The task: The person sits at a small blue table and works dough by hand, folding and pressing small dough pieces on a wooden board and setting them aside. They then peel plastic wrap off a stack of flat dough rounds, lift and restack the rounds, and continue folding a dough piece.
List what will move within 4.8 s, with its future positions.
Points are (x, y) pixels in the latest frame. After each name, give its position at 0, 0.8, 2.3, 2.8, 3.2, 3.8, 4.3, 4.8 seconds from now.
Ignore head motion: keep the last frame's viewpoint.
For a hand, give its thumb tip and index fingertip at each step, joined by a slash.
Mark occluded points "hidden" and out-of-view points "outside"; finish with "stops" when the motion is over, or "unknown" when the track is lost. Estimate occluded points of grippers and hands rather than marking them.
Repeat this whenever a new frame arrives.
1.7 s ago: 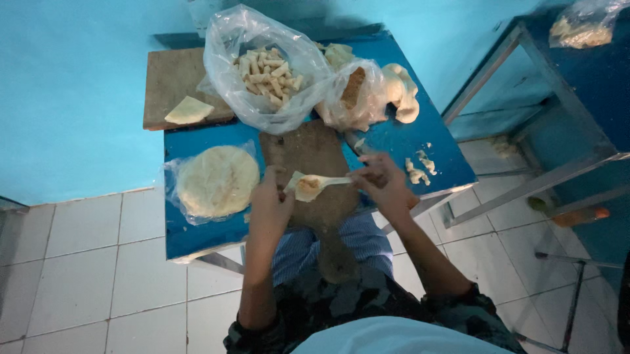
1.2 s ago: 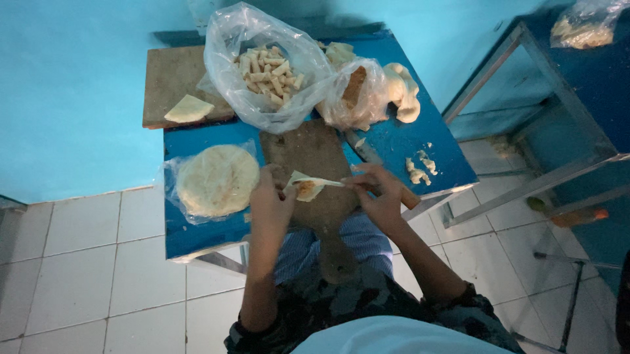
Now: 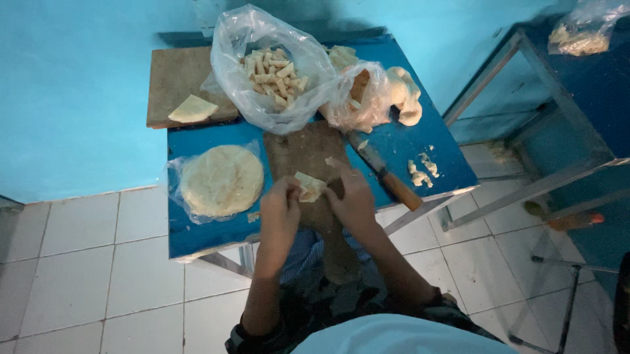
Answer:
thin dough wrapper wedge: (309, 187) (305, 181) (303, 181) (298, 178) (300, 180) (296, 175) (290, 168) hidden
left hand: (295, 192)/(297, 184) (301, 197)/(303, 191) (293, 187)/(297, 181) (294, 193)/(296, 187) (293, 184)/(292, 178) (287, 181)/(288, 172) (287, 174)/(276, 153) (207, 111)/(197, 98)
right hand: (324, 190)/(333, 160) (317, 197)/(315, 180) (312, 182)/(297, 156) (304, 187)/(292, 160) (300, 182)/(287, 155) (304, 176)/(290, 152) (296, 173)/(294, 134) (308, 113)/(308, 65)

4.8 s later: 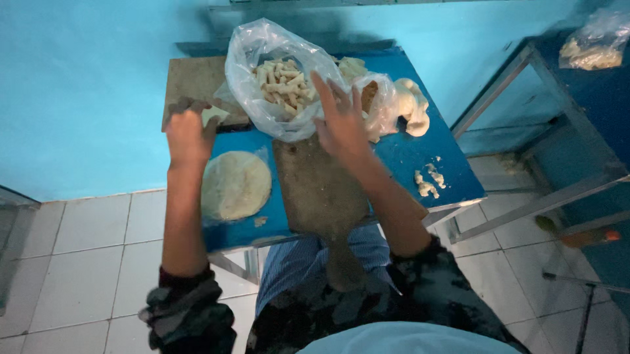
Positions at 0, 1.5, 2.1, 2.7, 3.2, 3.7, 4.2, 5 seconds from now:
thin dough wrapper wedge: (213, 115) (333, 200) (322, 207) (322, 207) (322, 207) (322, 207) (322, 207) (312, 207)
thin dough wrapper wedge: hidden hidden hidden hidden (349, 205) (318, 163) stops
thin dough wrapper wedge: hidden (205, 117) (237, 140) (265, 161) (286, 196) (266, 195) (328, 171) (321, 174)
left hand: (218, 118)/(209, 105) (333, 216)/(329, 208) (221, 109)/(216, 105) (251, 153)/(252, 149) (268, 186)/(271, 187) (246, 188)/(253, 190) (317, 171)/(321, 161) (284, 182)/(280, 175)
right hand: (316, 121)/(317, 76) (344, 188)/(349, 166) (364, 196)/(369, 176) (344, 196)/(348, 174) (345, 187)/(353, 155) (332, 172)/(327, 142) (335, 166)/(343, 134) (317, 223)/(313, 188)

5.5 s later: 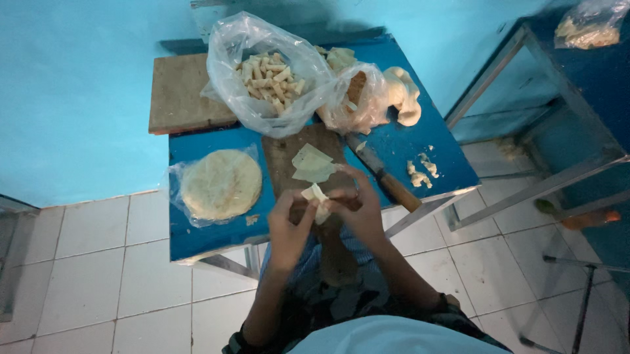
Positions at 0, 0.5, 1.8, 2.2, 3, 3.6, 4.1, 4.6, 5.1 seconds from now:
thin dough wrapper wedge: (317, 200) (311, 204) (311, 198) (315, 201) (270, 195) (315, 201) (264, 198) (325, 205) (325, 212)
thin dough wrapper wedge: hidden (330, 196) (319, 180) stops
thin dough wrapper wedge: hidden hidden hidden hidden (360, 173) (340, 182) (320, 191) stops
left hand: (315, 202)/(311, 196) (305, 201)/(302, 196) (306, 203)/(301, 197) (311, 203)/(310, 197) (251, 198)/(255, 199) (309, 211)/(305, 205) (248, 201)/(248, 202) (323, 210)/(308, 202) (311, 225)/(307, 221)
right hand: (325, 206)/(339, 167) (337, 198)/(347, 169) (319, 202)/(332, 172) (320, 200)/(331, 170) (363, 173)/(377, 150) (317, 220)/(332, 185) (329, 213)/(323, 184) (340, 204)/(353, 169) (434, 168)/(423, 146)

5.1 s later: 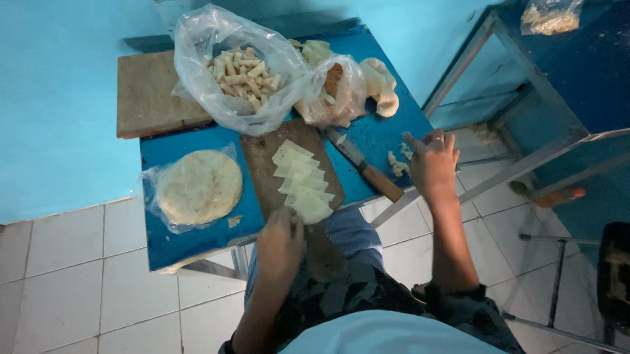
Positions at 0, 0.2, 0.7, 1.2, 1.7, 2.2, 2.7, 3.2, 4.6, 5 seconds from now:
left hand: (297, 222)/(292, 218) (303, 222)/(296, 222) (304, 224)/(303, 209) (300, 217)/(291, 208) (308, 224)/(301, 211) (310, 225)/(307, 215) (310, 224)/(307, 215) (311, 224)/(307, 212) (297, 194)/(292, 176) (298, 187)/(294, 172)
right hand: (414, 157)/(403, 136) (412, 158)/(401, 149) (349, 195)/(332, 183) (331, 212)/(333, 186) (337, 208)/(316, 192) (337, 206)/(316, 189) (331, 197)/(310, 185) (326, 190)/(306, 174) (326, 177)/(306, 163) (325, 172)/(306, 161)

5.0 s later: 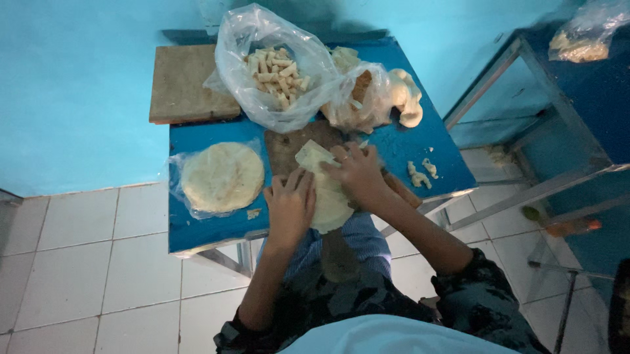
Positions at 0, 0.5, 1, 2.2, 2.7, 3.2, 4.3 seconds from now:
small white plastic spoon: (355, 103) (355, 103) (355, 103) hidden (375, 90) (348, 195) (385, 126)
left hand: (312, 189)/(310, 174) (312, 191)/(310, 174) (312, 188)/(310, 174) (311, 212)/(300, 200) (319, 227)/(304, 233) (314, 223)/(306, 221) (315, 220)/(313, 214)
right hand: (339, 177)/(322, 165) (339, 170)/(322, 150) (328, 160)/(311, 139) (357, 95)/(366, 72) (400, 85)/(421, 73) (377, 181)/(389, 162) (419, 125)/(441, 112)

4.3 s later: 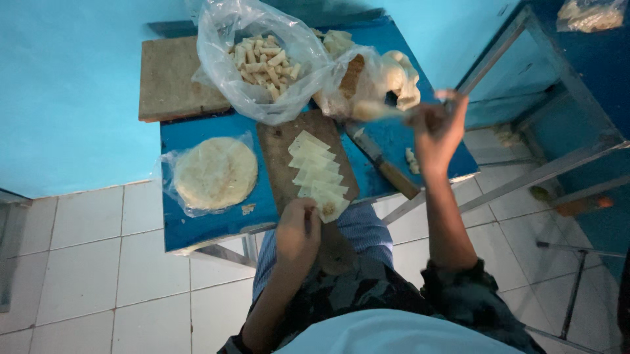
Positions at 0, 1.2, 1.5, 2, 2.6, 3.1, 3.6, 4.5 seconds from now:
small white plastic spoon: (382, 112) (348, 94) stops
thin dough wrapper wedge: (330, 206) (328, 206) (328, 210) (329, 209) (321, 203) (321, 200) (318, 192) (319, 180)
left hand: (315, 211)/(312, 205) (322, 218)/(322, 204) (324, 219)/(323, 209) (325, 224)/(323, 211) (318, 208)/(321, 202) (315, 206)/(318, 197) (313, 200)/(312, 190) (318, 193)/(305, 167)
right hand: (418, 109)/(440, 94) (336, 215)/(344, 200) (337, 223)/(337, 206) (338, 211)/(344, 196) (335, 212)/(334, 189) (331, 200)/(328, 191) (325, 201)/(320, 186) (328, 183)/(336, 145)

